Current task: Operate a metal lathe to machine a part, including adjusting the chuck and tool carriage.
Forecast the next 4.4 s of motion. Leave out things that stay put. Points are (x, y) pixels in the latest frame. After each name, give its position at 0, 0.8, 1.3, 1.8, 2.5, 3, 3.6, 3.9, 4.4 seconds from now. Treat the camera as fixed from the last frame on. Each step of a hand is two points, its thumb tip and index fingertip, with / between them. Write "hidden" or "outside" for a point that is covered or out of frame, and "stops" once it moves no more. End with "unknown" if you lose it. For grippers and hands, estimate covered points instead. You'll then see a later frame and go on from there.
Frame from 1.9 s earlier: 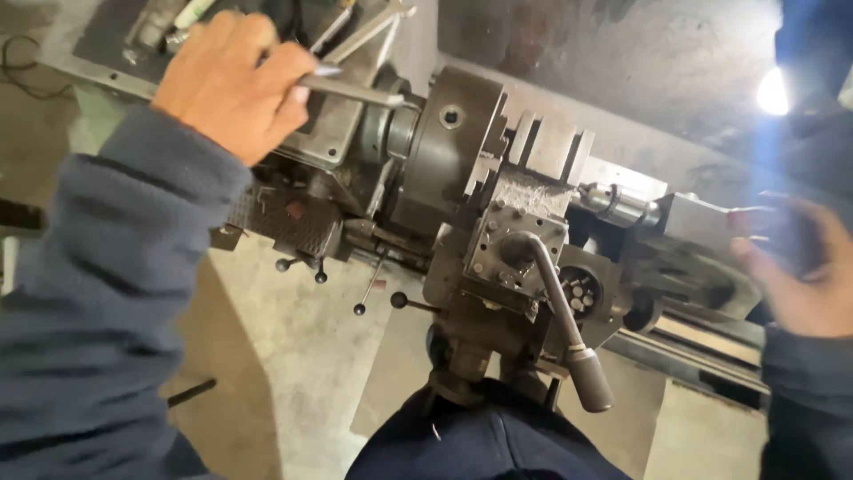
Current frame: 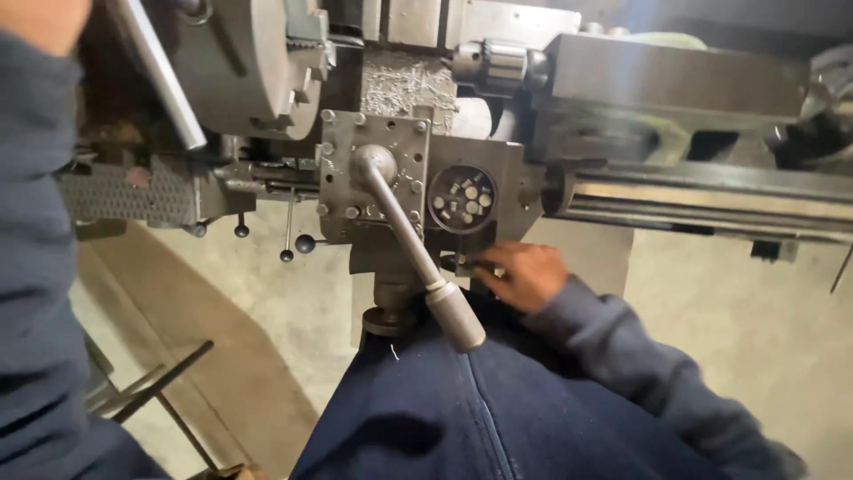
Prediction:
T-handle chuck key: hidden (108, 12) (108, 12) (108, 12) outside outside outside outside outside
small metal pin workpiece: hidden hidden (474, 276) (543, 216) (319, 40) (319, 52) (315, 49) (322, 54) (322, 57)
right hand: (481, 277)/(482, 265) (463, 264)/(462, 256) (478, 281)/(481, 272) (552, 219)/(539, 198) (343, 49)/(337, 25) (343, 44)/(345, 33) (338, 50)/(346, 43) (357, 59)/(354, 40) (367, 57)/(352, 41)

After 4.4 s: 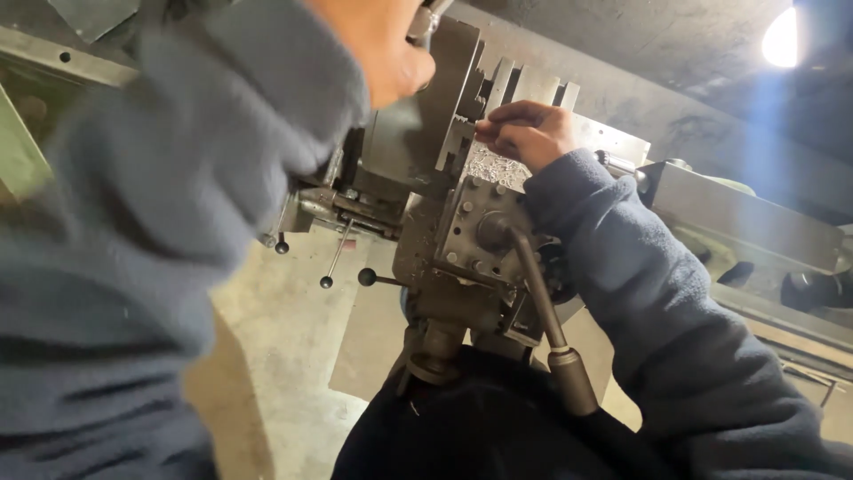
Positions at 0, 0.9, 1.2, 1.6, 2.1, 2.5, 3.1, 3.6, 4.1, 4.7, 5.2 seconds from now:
T-handle chuck key: (424, 24) outside outside (422, 24) outside (74, 53) (74, 53) hidden hidden hidden hidden
round lathe chuck: (420, 113) (420, 113) (420, 113) (420, 113) (380, 129) (370, 117) (461, 58) stops
tailstock with drill chuck: (740, 224) (740, 224) (740, 224) (740, 224) (740, 224) (740, 224) (740, 224) (740, 224) (713, 172) (662, 148) (649, 139)
steel tailstock locking lever: hidden hidden hidden hidden hidden hidden hidden hidden (742, 141) (714, 120) (722, 114)
small metal pin workpiece: (473, 125) hidden hidden hidden hidden hidden hidden (671, 54) stops
left hand: (431, 48)/(403, 22) (429, 23)/outside (425, 21)/outside (428, 32)/outside outside (156, 194)/(156, 160) (342, 288)/(335, 275) (526, 459)/(531, 440) outside (828, 215)/outside (808, 211)/(843, 160)
right hand: (505, 132)/(492, 116) (517, 107)/(517, 89) (459, 75)/outside (399, 47)/outside (355, 160)/(364, 31) (339, 153)/(341, 34) (721, 135)/(706, 68) (797, 150)/(777, 152) (783, 148)/(762, 152) (749, 127)/(730, 128) (750, 114)/(731, 121)

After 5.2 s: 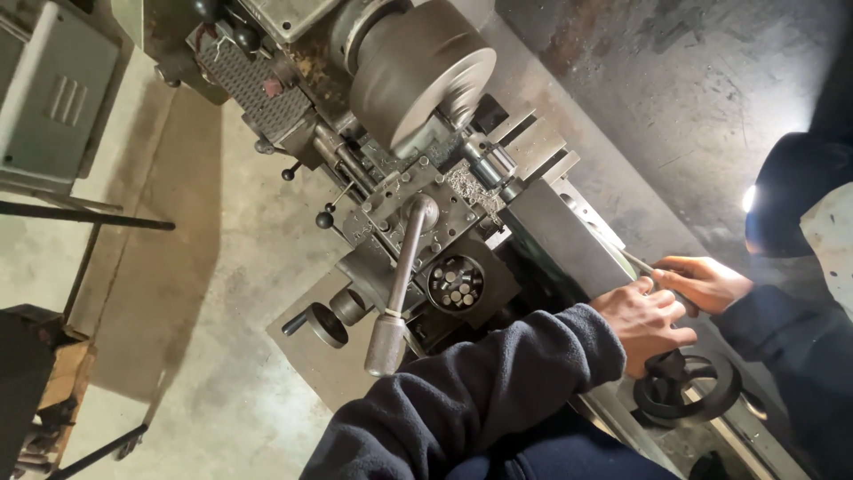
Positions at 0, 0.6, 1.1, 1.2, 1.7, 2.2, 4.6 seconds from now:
tailstock with drill chuck: (566, 247) (562, 240) (584, 260) (584, 260) (584, 260) (584, 260) (587, 240)
spoked tailstock handwheel: (688, 387) (688, 387) (688, 387) (688, 387) (686, 410) (666, 415) (693, 387)
steel tailstock locking lever: (640, 263) (650, 281) hidden hidden hidden hidden hidden
left hand: (639, 365)/(681, 334) (638, 371)/(686, 330) (705, 391)/(738, 356) (716, 393)/(733, 356) (716, 381)/(691, 353) (724, 403)/(690, 378) (650, 300)/(637, 263)
right hand: (658, 273)/(647, 273) (650, 304)/(641, 295) (698, 299)/(679, 289) (739, 332)/(722, 313) (709, 416)/(703, 391) (761, 403)/(711, 370) (842, 333)/(792, 351)

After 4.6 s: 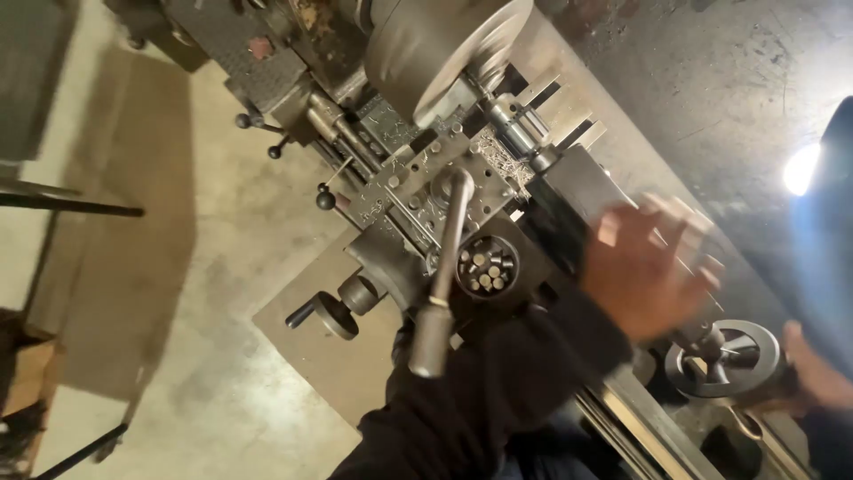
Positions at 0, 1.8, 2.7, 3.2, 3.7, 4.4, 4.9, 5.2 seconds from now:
T-handle chuck key: hidden hidden outside outside outside (319, 15) (294, 23) (309, 43)
tailstock with drill chuck: (606, 213) hidden (625, 237) (654, 266) stops
spoked tailstock handwheel: (722, 360) hidden hidden (726, 313) stops
thin spindle lever with ball knob: (324, 188) (317, 170) (286, 167) stops
left hand: (714, 266)/(696, 227) (329, 177)/(324, 165) outside outside unknown

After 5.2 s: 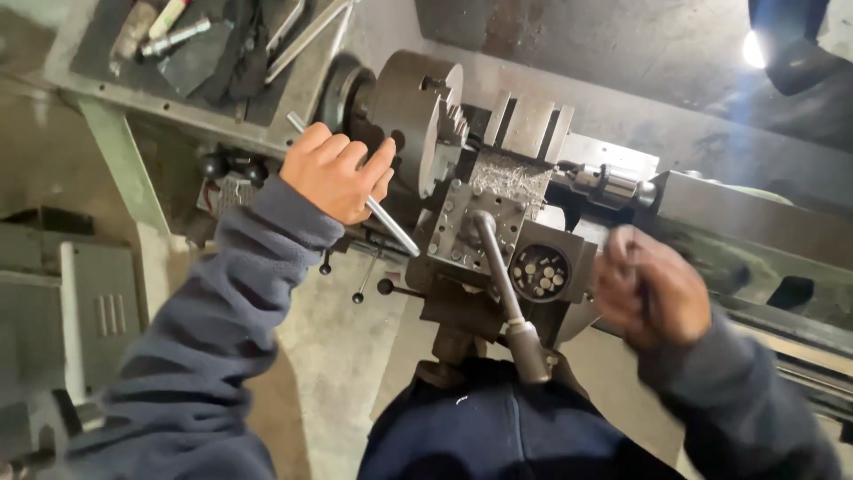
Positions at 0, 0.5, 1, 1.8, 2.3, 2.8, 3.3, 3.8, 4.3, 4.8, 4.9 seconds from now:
T-handle chuck key: (363, 195) (415, 41) (421, 16) (383, 31) (412, 12) (417, 13) (415, 12) (410, 11) (409, 7) (397, 3) (395, 1)
round lathe chuck: (416, 123) (420, 123) (423, 102) stops
small metal pin workpiece: (473, 144) (473, 144) (467, 119) hidden hidden hidden hidden hidden hidden hidden hidden
small metal pin workpiece: hidden hidden hidden hidden (502, 132) (477, 125) (477, 123) (474, 125) (470, 126) stops
left hand: (383, 169)/(391, 141) (430, 26)/(413, 15) (427, 32)/(396, 22) (388, 3)/(390, 29) (426, 1)/(416, 36) (428, 4)/(419, 40) (430, 5)/(422, 37) (428, 6)/(416, 41) (428, 7)/(428, 33) outside/(391, 19) outside/(389, 19)
right hand: (628, 252)/(620, 259) (493, 117)/(492, 128) (476, 139)/(481, 135) (524, 246)/(527, 228) (518, 141)/(526, 139) (476, 137)/(484, 131) (482, 134)/(486, 126) (483, 125)/(484, 126) (480, 124)/(484, 128) (483, 134)/(475, 126) (482, 135)/(475, 128)

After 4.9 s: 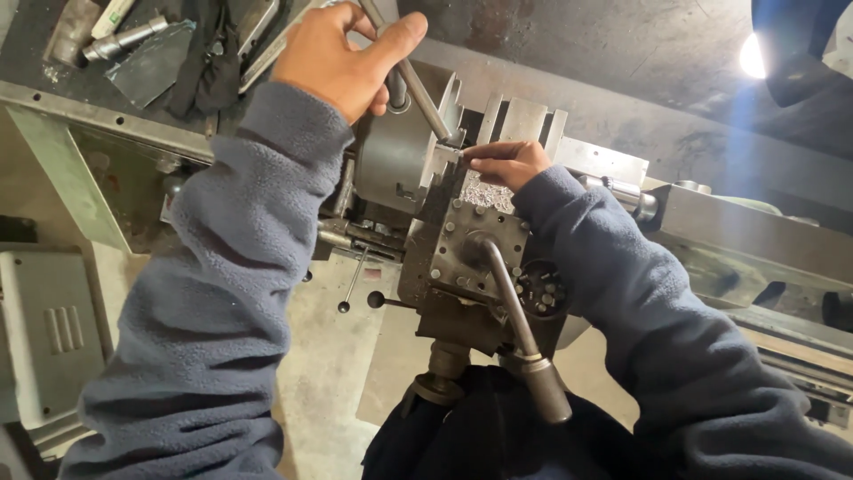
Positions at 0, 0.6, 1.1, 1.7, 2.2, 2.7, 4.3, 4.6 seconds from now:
T-handle chuck key: (386, 37) (401, 26) (416, 33) outside (466, 31) hidden (186, 92) hidden
round lathe chuck: (407, 137) (407, 137) (407, 137) (407, 137) (407, 137) (375, 170) (405, 138) (405, 138)
small metal pin workpiece: (460, 153) (463, 154) (462, 152) (459, 155) (457, 156) hidden (480, 160) (480, 160)
left hand: (417, 26)/(379, 55) (421, 35)/(396, 34) (415, 56)/(402, 24) (405, 27)/outside (430, 52)/(416, 18) unknown
right hand: (476, 163)/(467, 153) (477, 173)/(469, 155) (479, 177)/(468, 153) (483, 183)/(466, 158) (494, 195)/(474, 151) (382, 192)/(375, 109) unknown

